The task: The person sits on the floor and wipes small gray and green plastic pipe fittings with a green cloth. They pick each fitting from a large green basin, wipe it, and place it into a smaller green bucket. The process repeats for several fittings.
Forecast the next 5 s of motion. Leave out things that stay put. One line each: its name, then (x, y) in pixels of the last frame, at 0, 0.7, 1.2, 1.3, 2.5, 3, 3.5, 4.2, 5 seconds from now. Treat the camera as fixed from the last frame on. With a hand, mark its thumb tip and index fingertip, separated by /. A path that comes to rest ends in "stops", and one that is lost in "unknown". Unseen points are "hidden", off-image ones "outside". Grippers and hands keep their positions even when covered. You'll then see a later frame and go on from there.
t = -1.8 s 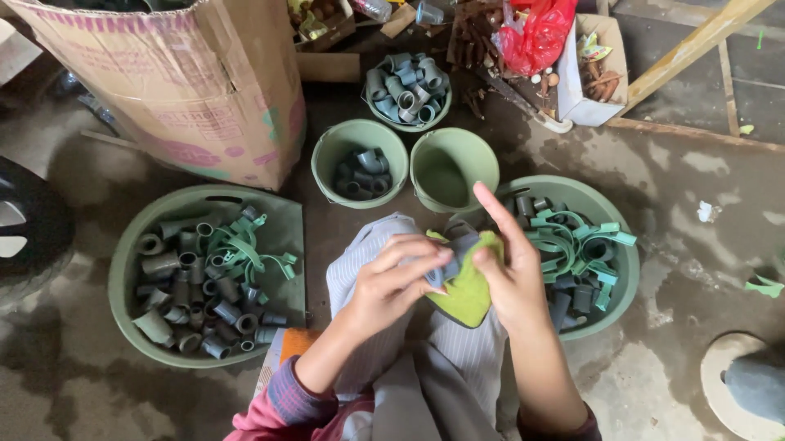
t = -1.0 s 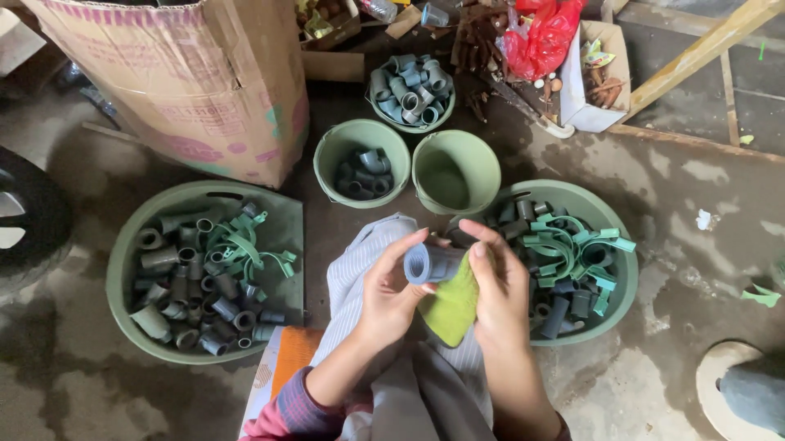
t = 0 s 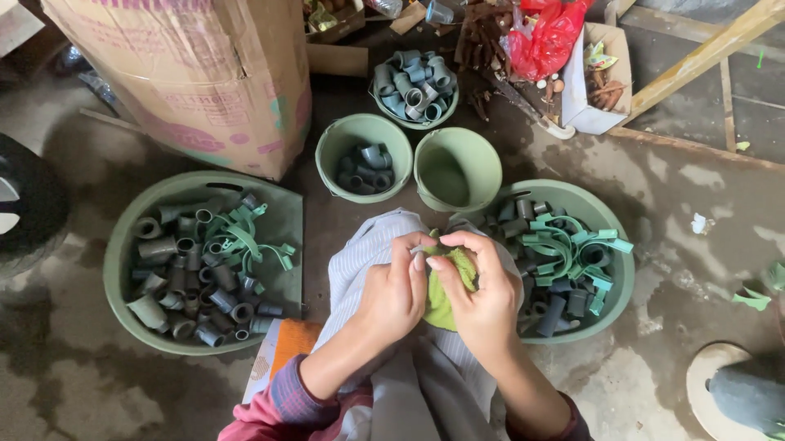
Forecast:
green and gray cloth: (446, 288) (448, 301) (459, 304) (465, 305) (442, 271) (431, 275) (443, 276) stops
blue-gray plastic pipe fitting: (421, 251) (439, 259) (451, 265) (449, 260) (434, 216) (424, 222) (434, 244) (439, 258) (441, 240)
left hand: (421, 257)/(432, 239) (424, 270)/(427, 237) (434, 257)/(441, 211) (447, 264)/(461, 211) (436, 228)/(455, 199) (398, 201)/(423, 226) (417, 214)/(435, 246) (411, 241)/(414, 215) (444, 253)/(432, 213)
right hand: (435, 256)/(447, 237) (435, 265)/(438, 237) (449, 286)/(475, 221) (468, 259)/(468, 230) (471, 227)/(478, 193) (433, 291)/(444, 247) (456, 257)/(453, 230) (454, 274)/(434, 232) (453, 261)/(468, 237)

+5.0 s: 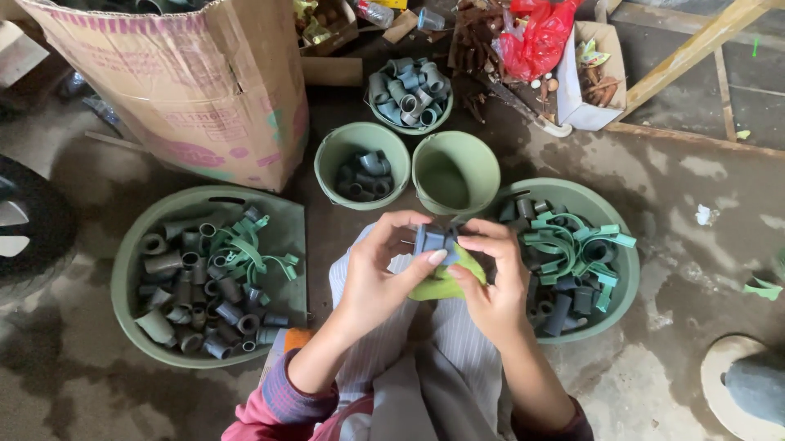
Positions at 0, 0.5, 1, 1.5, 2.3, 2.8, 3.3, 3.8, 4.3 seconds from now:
green and gray cloth: (444, 279) (467, 289) (432, 287) (444, 299) (450, 287) (445, 283) (432, 292) (472, 265) (448, 250)
blue-gray plastic pipe fitting: (437, 243) (445, 264) (417, 243) (436, 256) (439, 256) (435, 250) (431, 243) (410, 259) (406, 236)
left hand: (440, 255)/(426, 217) (446, 280)/(442, 235) (396, 250)/(418, 221) (420, 267)/(453, 232) (437, 274)/(438, 240) (428, 263)/(423, 218) (419, 254)/(416, 213) (388, 235)/(420, 222) (389, 208)/(415, 219)
right hand: (450, 262)/(464, 239) (481, 237)/(468, 239) (435, 280)/(429, 261) (460, 252)/(430, 245) (472, 250)/(464, 228) (448, 287)/(448, 263) (445, 273)/(437, 262) (527, 254)/(512, 235) (421, 282)/(406, 243)

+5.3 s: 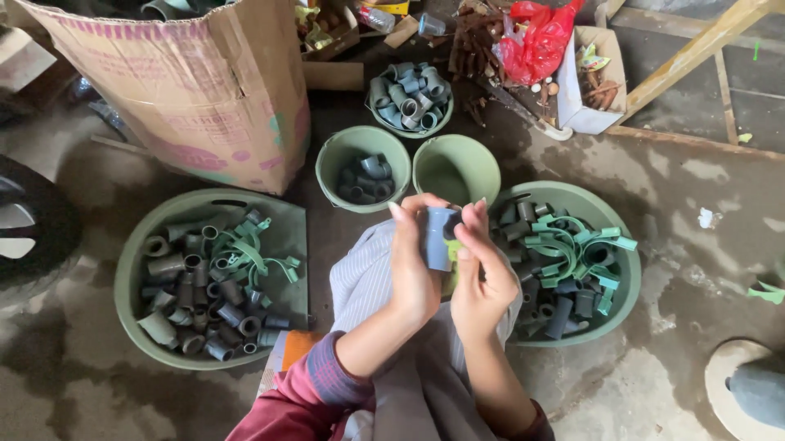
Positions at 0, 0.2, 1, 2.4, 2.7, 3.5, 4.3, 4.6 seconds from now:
green and gray cloth: (453, 260) (462, 222) (443, 248) (441, 251) (428, 244) (417, 213) (395, 189) (391, 179)
blue-gray plastic pipe fitting: (439, 238) (449, 247) (426, 256) (412, 247) (400, 218) (363, 164) (383, 179) (383, 179)
left hand: (393, 211)/(440, 207) (421, 211)/(447, 218) (405, 235)/(428, 210) (365, 213)/(417, 222) (349, 191)/(386, 194) (358, 161)/(356, 167) (367, 173)/(373, 174) (376, 192)/(372, 194)
right hand: (462, 242)/(457, 227) (473, 227)/(485, 205) (453, 235)/(441, 222) (429, 241)/(434, 233) (421, 238)/(434, 229) (403, 178)/(396, 176) (397, 177)/(392, 182) (395, 152)/(390, 159)

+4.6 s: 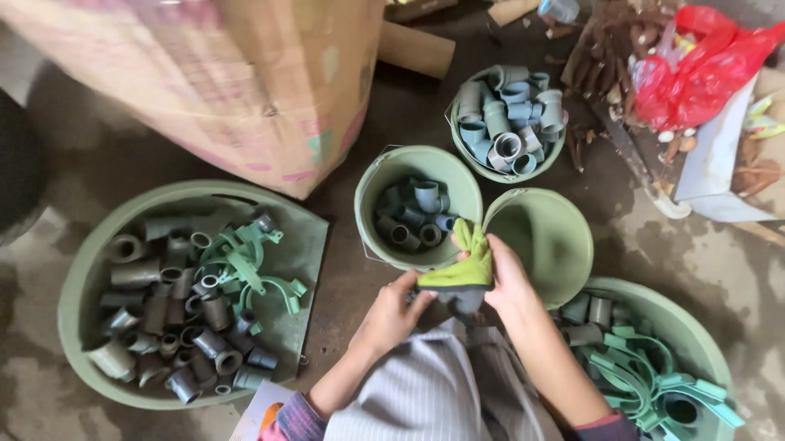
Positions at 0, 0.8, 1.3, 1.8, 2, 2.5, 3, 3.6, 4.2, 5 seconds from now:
green and gray cloth: (461, 272) (302, 326) (262, 335) (242, 349) (301, 334) outside outside outside outside outside
gray plastic pipe fitting with ribbed collar: (248, 323) (248, 323) (250, 326) (242, 305) (224, 302) outside outside outside outside outside
left hand: (437, 293)/(429, 288) (279, 337)/(284, 311) (250, 341)/(235, 323) (230, 316)/(227, 315) (209, 329)/(199, 317) outside outside outside outside outside
right hand: (476, 229)/(467, 235) (301, 329)/(273, 315) (262, 335)/(241, 331) (259, 359)/(225, 351) (310, 341)/(301, 302) outside outside outside outside outside

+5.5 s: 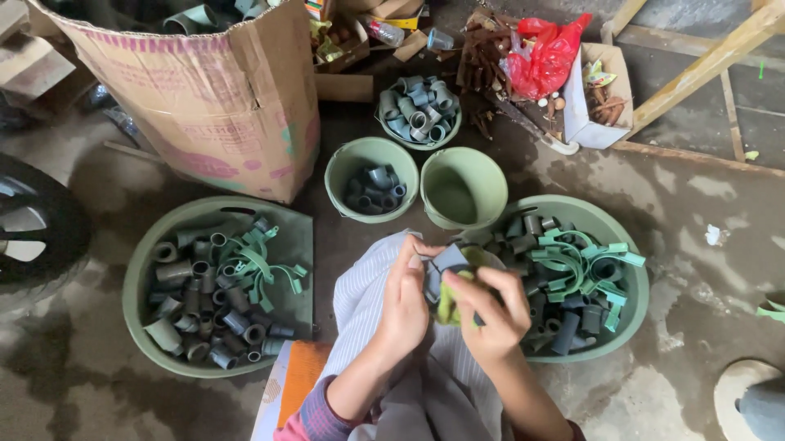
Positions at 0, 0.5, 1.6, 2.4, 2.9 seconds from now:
green and gray cloth: (460, 292) (453, 280) (461, 284) (455, 285) (470, 269)
gray plastic pipe fitting with ribbed collar: (444, 269) (451, 244) (450, 250) (446, 247) (438, 259)
left hand: (412, 255)/(439, 261) (413, 241)/(444, 236) (460, 292)/(447, 225) (445, 273)/(436, 236) (439, 288)/(432, 241)
right hand: (471, 279)/(452, 277) (448, 269)/(435, 260) (460, 266)/(454, 266) (457, 265)/(442, 263) (480, 250)/(468, 237)

